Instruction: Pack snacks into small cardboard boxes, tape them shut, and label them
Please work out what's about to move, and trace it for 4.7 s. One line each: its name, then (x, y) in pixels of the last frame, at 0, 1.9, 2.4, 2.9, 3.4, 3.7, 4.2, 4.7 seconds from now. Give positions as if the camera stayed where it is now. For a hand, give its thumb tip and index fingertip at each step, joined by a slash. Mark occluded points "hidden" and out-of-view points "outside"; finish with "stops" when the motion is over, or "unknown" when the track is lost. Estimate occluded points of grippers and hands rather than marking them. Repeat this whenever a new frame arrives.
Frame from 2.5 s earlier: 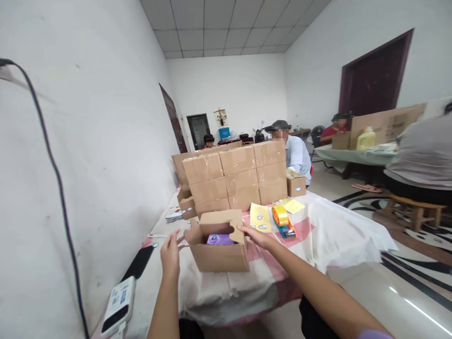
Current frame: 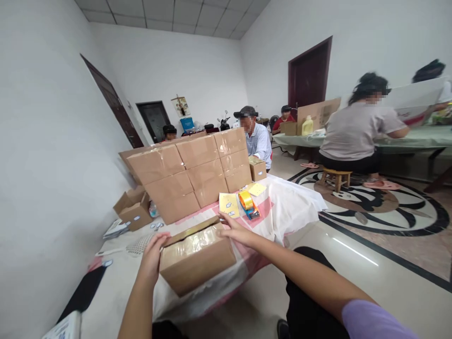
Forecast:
small brown cardboard box: (197, 258) (202, 252) (201, 252) (196, 256) (195, 250) (189, 245) (182, 248) (182, 248)
tape dispenser with yellow roll: (248, 204) (248, 204) (248, 204) (248, 204) (239, 204) (226, 199) (201, 223) (209, 213)
left hand: (165, 236)/(166, 236) (213, 254)/(207, 233) (210, 255)/(208, 234) (207, 258)/(206, 236) (199, 251)/(205, 234) (198, 240)/(198, 227) (201, 238)/(207, 242) (206, 232)/(209, 245)

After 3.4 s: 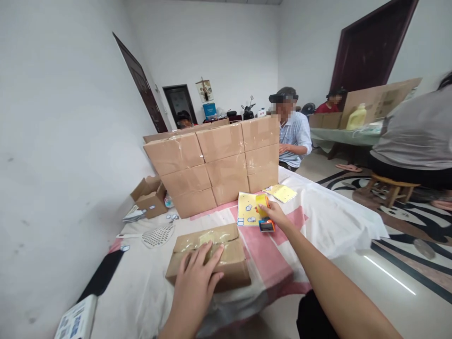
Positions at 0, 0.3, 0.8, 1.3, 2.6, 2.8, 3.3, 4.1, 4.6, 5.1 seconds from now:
small brown cardboard box: (208, 257) (202, 254) (194, 258) stops
tape dispenser with yellow roll: (264, 213) (251, 209) (220, 248) (232, 235) (238, 242) (239, 242) (250, 246) (259, 244) (259, 245) (261, 239)
left hand: (214, 270)/(222, 249) (214, 261)/(214, 242) (218, 269)/(226, 272) (227, 267)/(228, 282) (242, 292)/(239, 299) (241, 289)/(239, 300) (250, 293)/(249, 301) (254, 289)/(255, 308) (253, 285)/(251, 308) (250, 286)/(251, 308)
right hand: (258, 204)/(258, 207) (248, 195)/(245, 200) (223, 234)/(226, 251) (243, 223)/(241, 239) (254, 214)/(250, 231) (255, 214)/(250, 229) (264, 215)/(257, 229) (272, 213)/(264, 226) (271, 214)/(266, 228) unknown

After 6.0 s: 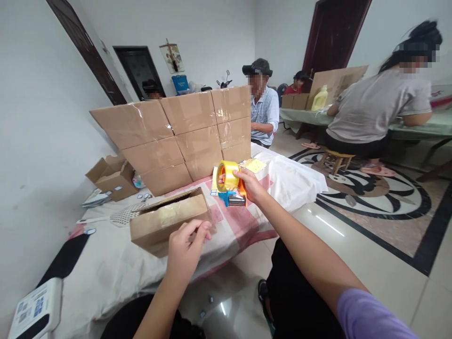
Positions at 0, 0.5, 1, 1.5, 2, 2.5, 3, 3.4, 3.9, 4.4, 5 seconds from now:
tape dispenser with yellow roll: (230, 184) (228, 190) (231, 206) (245, 196) (253, 185) (242, 173) stops
strip of clear tape: hidden hidden hidden (216, 193) (188, 197) (168, 208) (175, 210) (180, 180) (188, 189) (192, 196) (195, 201)
left hand: (206, 224)/(209, 235) (205, 220)/(207, 226) (224, 214)/(199, 189) (230, 206)/(214, 188) (192, 201)/(185, 195) (169, 207)/(159, 203) (177, 214)/(173, 206) (147, 220)/(137, 199) (195, 226)/(190, 205) (196, 223)/(194, 202) (196, 223)/(202, 207)
right hand: (232, 171)/(227, 173) (227, 182)/(223, 180) (232, 197)/(224, 196) (245, 194)/(238, 192) (254, 167)/(248, 169) (240, 167)/(240, 166) (175, 202)/(179, 202) (184, 178)/(189, 185) (186, 186)/(194, 192) unknown

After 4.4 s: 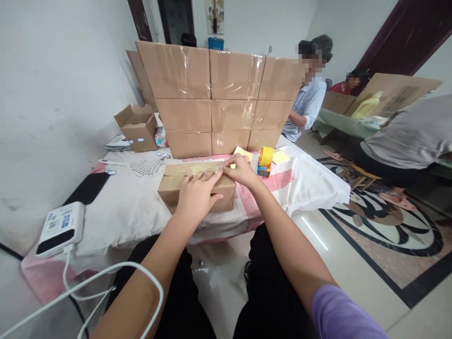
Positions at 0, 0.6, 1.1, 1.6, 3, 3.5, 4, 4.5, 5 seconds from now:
small brown cardboard box: (196, 188) (197, 188) (209, 179) (325, 150) hidden hidden hidden hidden hidden
small brown cardboard box: (138, 128) (138, 128) (138, 128) (138, 128) (138, 128) (137, 123) (114, 118) (206, 168) (216, 171)
left hand: (219, 193)/(221, 173) (220, 193)/(229, 180) (221, 196)/(234, 183) (271, 212)/(288, 201) (270, 219)/(261, 218) unknown

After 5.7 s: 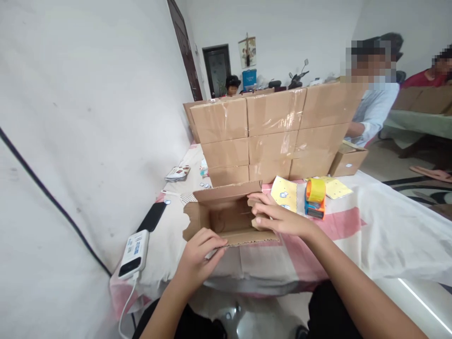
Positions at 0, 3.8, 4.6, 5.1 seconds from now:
small brown cardboard box: (231, 217) (238, 223) (244, 217) (244, 223)
Super Meal snack packet: (178, 173) (241, 217) (243, 210) (243, 210)
left hand: (221, 245)/(227, 245) (223, 212)/(224, 215) (211, 199)/(201, 191) (220, 208)/(218, 195)
right hand: (255, 223)/(258, 222) (273, 202)/(268, 203) (274, 199)/(267, 192) (269, 206)/(265, 197)

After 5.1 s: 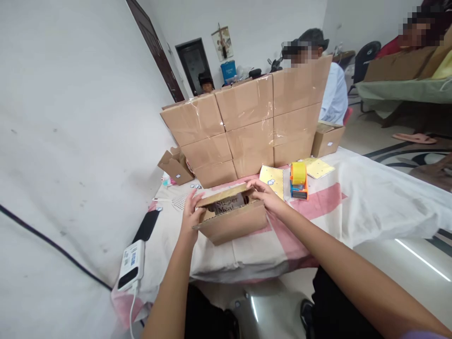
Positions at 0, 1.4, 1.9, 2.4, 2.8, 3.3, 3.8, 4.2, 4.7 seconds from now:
tape dispenser with yellow roll: (299, 180) (299, 180) (299, 181) (293, 200) (284, 227) (289, 216) (304, 208) (299, 213) hidden
left hand: (205, 206)/(203, 193) (238, 209)/(235, 203) (241, 217)/(235, 199) (243, 217)/(241, 201) (278, 233)/(275, 241) (291, 238)/(284, 242) (295, 253)/(289, 258) (295, 260)/(284, 264) (297, 244)/(295, 249)
right hand: (252, 196)/(247, 188) (251, 195)/(250, 181) (299, 173)/(309, 163) unknown

